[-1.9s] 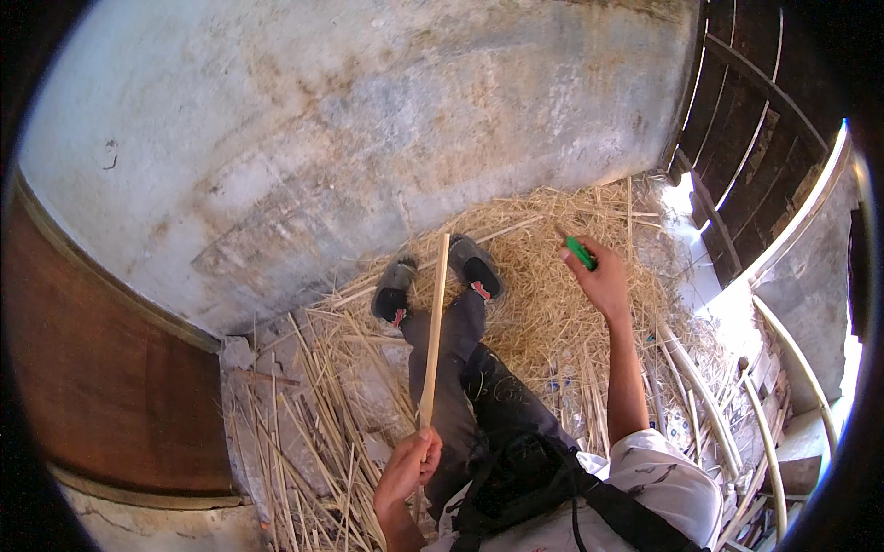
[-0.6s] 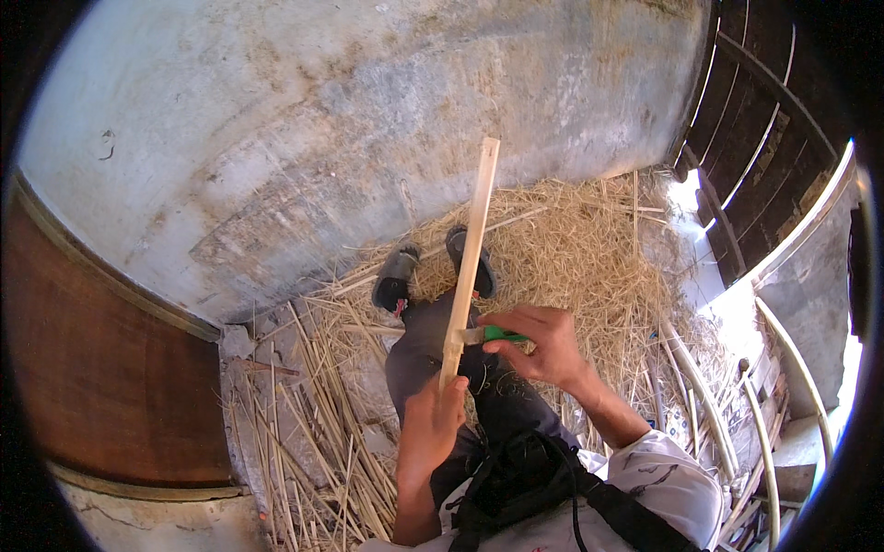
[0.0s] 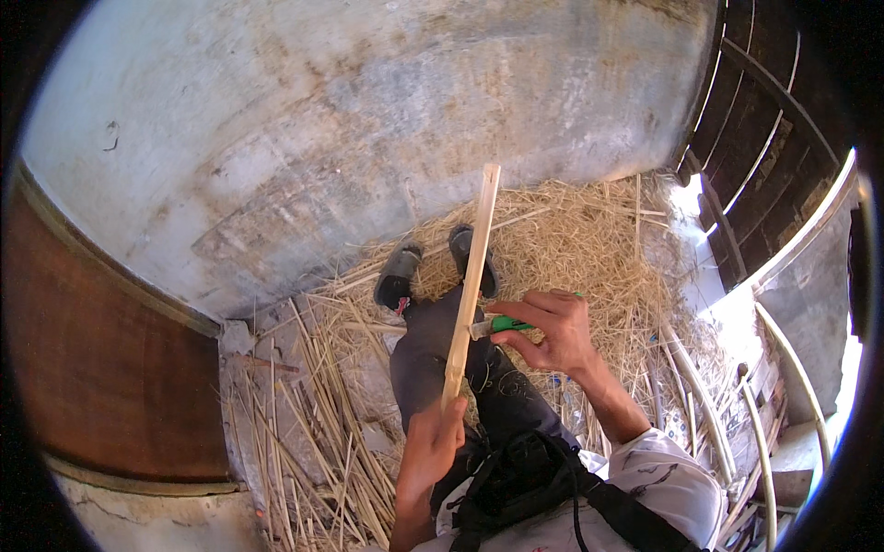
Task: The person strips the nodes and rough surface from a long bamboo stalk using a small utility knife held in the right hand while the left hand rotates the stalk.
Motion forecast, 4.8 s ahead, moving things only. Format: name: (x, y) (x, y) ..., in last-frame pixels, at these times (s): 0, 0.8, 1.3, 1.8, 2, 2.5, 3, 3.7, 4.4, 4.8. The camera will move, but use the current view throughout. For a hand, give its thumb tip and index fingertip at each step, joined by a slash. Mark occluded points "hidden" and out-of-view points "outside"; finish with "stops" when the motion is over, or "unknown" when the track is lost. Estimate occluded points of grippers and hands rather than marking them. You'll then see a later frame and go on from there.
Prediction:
long split bamboo strip: (464, 320) (464, 363) (443, 358) (462, 321) (465, 320) (469, 353) (473, 332) (479, 322) (504, 370) (475, 338)
green utility knife: (503, 324) (518, 264) (531, 274) (474, 357) (480, 348) (530, 259) (518, 325) (508, 339) (573, 214) (522, 326)
left hand: (458, 399)/(458, 427) (451, 433)/(455, 460) (438, 423)/(447, 437) (455, 390)/(451, 397) (456, 394)/(450, 397) (458, 415)/(458, 420) (457, 406)/(464, 395) (458, 404)/(460, 386) (466, 438)/(462, 424) (458, 411)/(449, 395)
right hand: (496, 338)/(498, 306) (508, 267)/(515, 253) (524, 281)/(527, 268) (477, 373)/(481, 349) (480, 361)/(487, 340) (526, 264)/(533, 254) (510, 334)/(514, 317) (503, 353)/(508, 332) (566, 218)/(571, 218) (516, 335)/(519, 315)

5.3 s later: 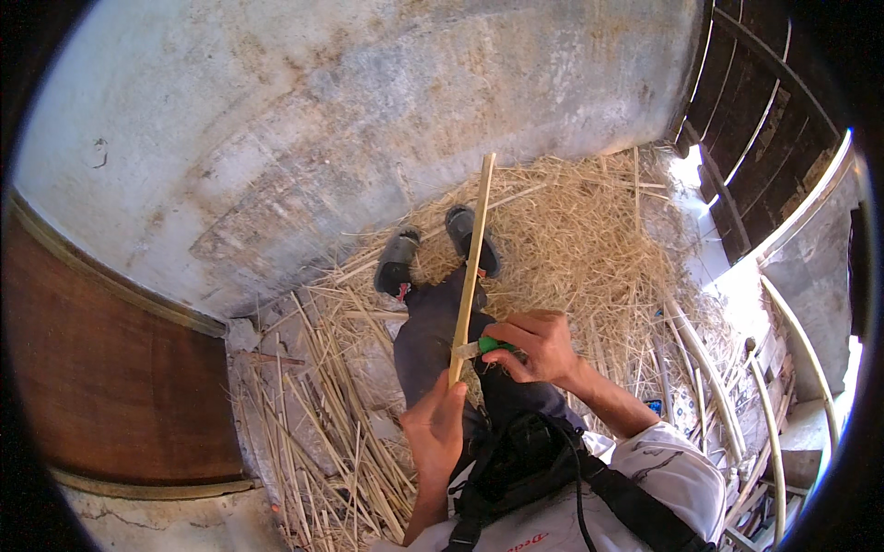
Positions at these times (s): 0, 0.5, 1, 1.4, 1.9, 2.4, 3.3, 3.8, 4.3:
long split bamboo strip: (467, 301) (472, 342) (457, 350) (469, 344) (466, 323) (471, 301) (487, 331) (467, 299) (522, 335)
green utility knife: (489, 345) (529, 239) (536, 284) (513, 316) (504, 319) (493, 340) (583, 232) (494, 341) (579, 234)
left hand: (458, 386)/(456, 377) (464, 415)/(456, 399) (451, 397)/(437, 378) (462, 381)/(451, 357) (451, 383)/(446, 364) (454, 388)/(457, 368) (452, 415)/(446, 393) (456, 389)/(449, 370) (470, 422)/(476, 408)
right hand: (485, 358)/(491, 331) (531, 235)/(536, 225) (518, 284)/(512, 276) (489, 323)/(473, 330) (494, 329)/(486, 320) (487, 357)/(488, 326) (567, 234)/(569, 230) (486, 359)/(493, 331) (560, 231)/(560, 229)

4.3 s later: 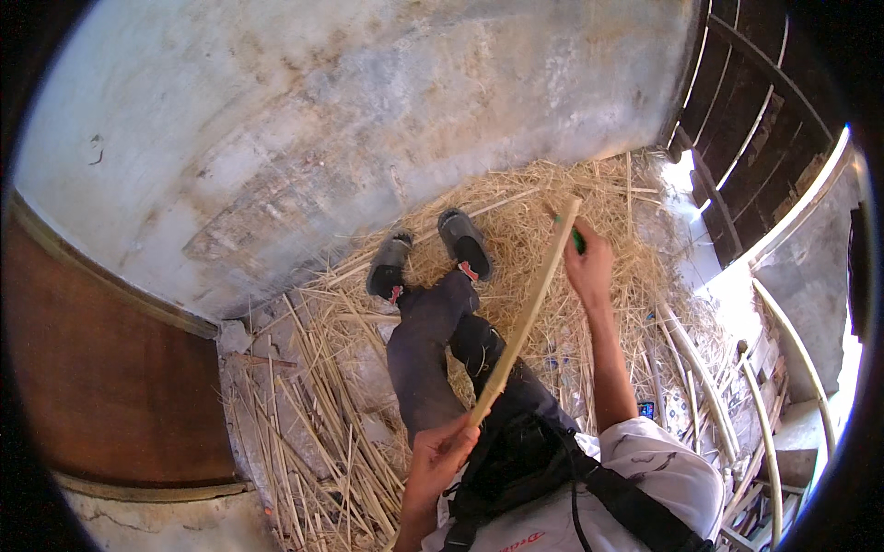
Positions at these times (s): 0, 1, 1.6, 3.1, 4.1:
long split bamboo strip: (518, 337) (474, 323) (441, 306) (454, 305) (261, 450)
green utility knife: (575, 237) (523, 262) (524, 288) (485, 341) (520, 307)
left hand: (466, 422)/(471, 408) (459, 401)/(462, 386) (440, 383)/(439, 374) (444, 399)/(457, 389) (203, 482)/(226, 474)
right hand: (556, 234)/(556, 232) (512, 268)/(518, 259) (513, 294)/(514, 284) (479, 354)/(483, 328) (509, 316)/(512, 307)

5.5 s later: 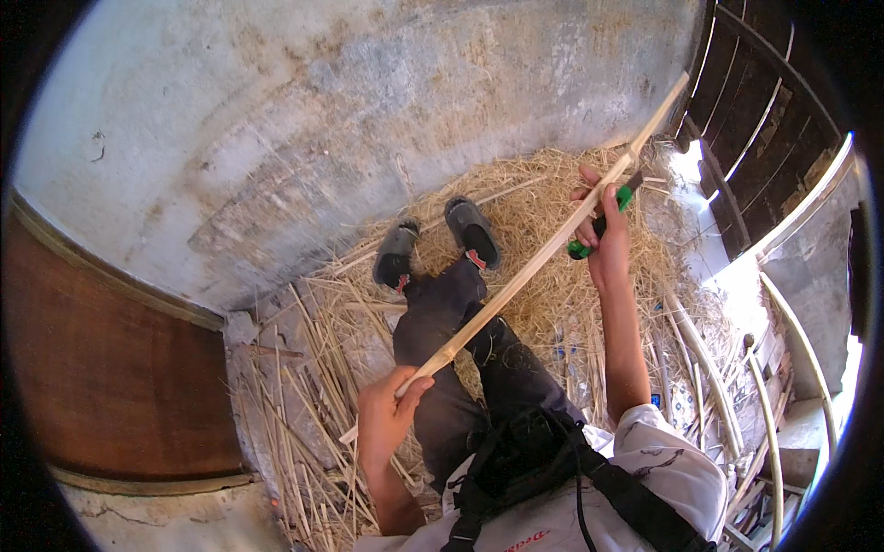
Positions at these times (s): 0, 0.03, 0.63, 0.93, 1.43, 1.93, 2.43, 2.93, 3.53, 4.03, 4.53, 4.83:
long split bamboo strip: (525, 276) (525, 273) (473, 199) (469, 200) (461, 199) (485, 205) (511, 200) (498, 200) (478, 194) (467, 198) (559, 226) (512, 211)
green utility knife: (615, 207) (610, 208) (492, 348) (489, 355) (488, 348) (551, 263) (522, 304) (497, 327) (487, 345) (481, 338) (554, 190) (530, 266)
left hand: (427, 379)/(424, 377) (429, 379)/(427, 377) (455, 369)/(467, 367) (441, 369)/(470, 377) (447, 369)/(466, 383) (452, 384)/(463, 395) (462, 375)/(466, 373) (466, 361)/(466, 356) (463, 368)/(462, 369) (455, 376)/(455, 381) (479, 418)/(475, 419) (478, 394)/(471, 393)
right hand: (612, 188)/(584, 182) (612, 190)/(583, 185) (484, 369)/(490, 338) (482, 376)/(485, 341) (481, 364)/(491, 335) (546, 268)/(545, 262) (482, 319)/(484, 309) (481, 348)/(484, 321) (480, 360)/(490, 335) (474, 349)/(484, 325) (552, 196)/(552, 192) (524, 241)/(503, 243)

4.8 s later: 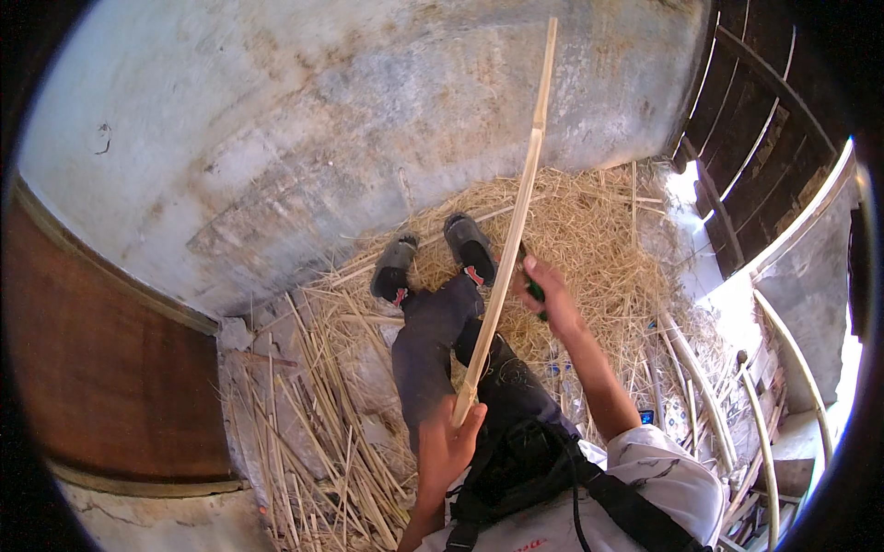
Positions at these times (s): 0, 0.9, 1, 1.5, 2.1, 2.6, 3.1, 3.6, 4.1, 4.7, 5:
long split bamboo strip: (517, 228) (472, 200) (463, 198) (475, 197) (476, 198) (484, 198) (496, 201) (487, 209) (507, 249) (503, 261) (517, 252)
green utility knife: (532, 282) (557, 264) (571, 293) (548, 270) (486, 363) (487, 360) (496, 353) (507, 275) (544, 200) (541, 209) (546, 227)
left hand: (479, 405)/(471, 404) (454, 366)/(448, 353) (445, 367)/(443, 353) (448, 367)/(451, 348) (449, 371)/(438, 351) (452, 374)/(445, 361) (458, 380)/(454, 370) (447, 406)/(442, 401) (452, 439)/(447, 431) (446, 438)/(441, 436) (447, 432)/(446, 434)
right hand: (528, 257)/(507, 259) (550, 289)/(557, 259) (572, 307)/(574, 279) (546, 288)/(551, 262) (485, 382)/(479, 350) (484, 377)/(486, 344) (491, 363)/(497, 330) (504, 278)/(506, 257) (533, 204)/(539, 198) (535, 210)/(543, 208) (552, 213)/(533, 227)

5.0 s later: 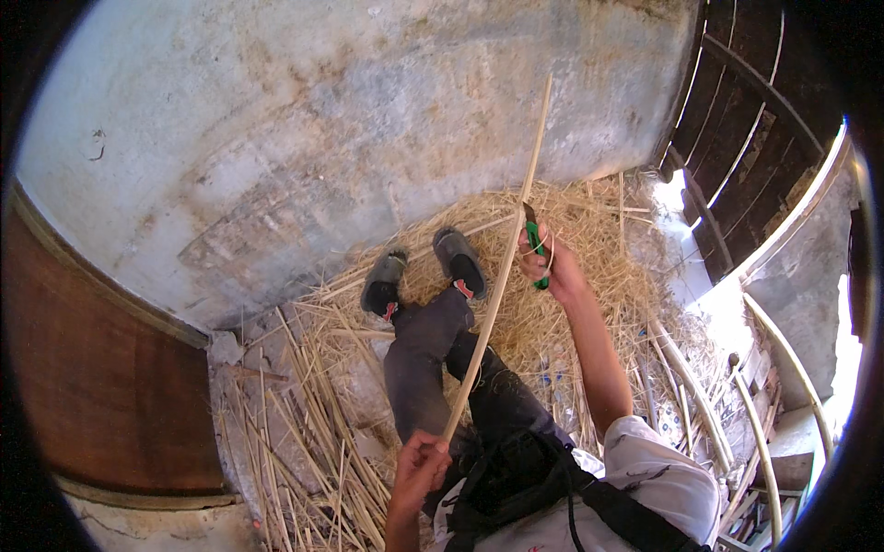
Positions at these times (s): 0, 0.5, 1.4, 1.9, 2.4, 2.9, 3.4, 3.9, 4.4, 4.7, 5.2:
long split bamboo strip: (507, 265) (463, 248) (459, 215) (466, 215) (466, 217) (474, 217) (473, 224) (480, 236) (485, 263) (627, 318) (463, 246)
green utility knife: (535, 240) (534, 260) (533, 294) (485, 361) (483, 362) (486, 358) (487, 342) (503, 301) (520, 251) (555, 235) (540, 320)
left hand: (441, 444)/(440, 446) (429, 433)/(424, 438) (446, 402)/(427, 396) (480, 391)/(437, 370) (474, 382)/(436, 372) (467, 386)/(443, 378) (460, 396)/(440, 390) (463, 413)/(441, 407) (461, 431)/(442, 427) (497, 462)/(474, 456) (430, 419)/(419, 421)
right hand: (541, 226)/(522, 240) (531, 277)/(533, 261) (529, 300)/(536, 293) (483, 377)/(483, 353) (479, 378)/(485, 351) (482, 372)/(490, 347) (482, 354)/(489, 334) (490, 318)/(496, 296) (512, 253)/(517, 244) (551, 233)/(552, 235) (540, 328)/(531, 316)

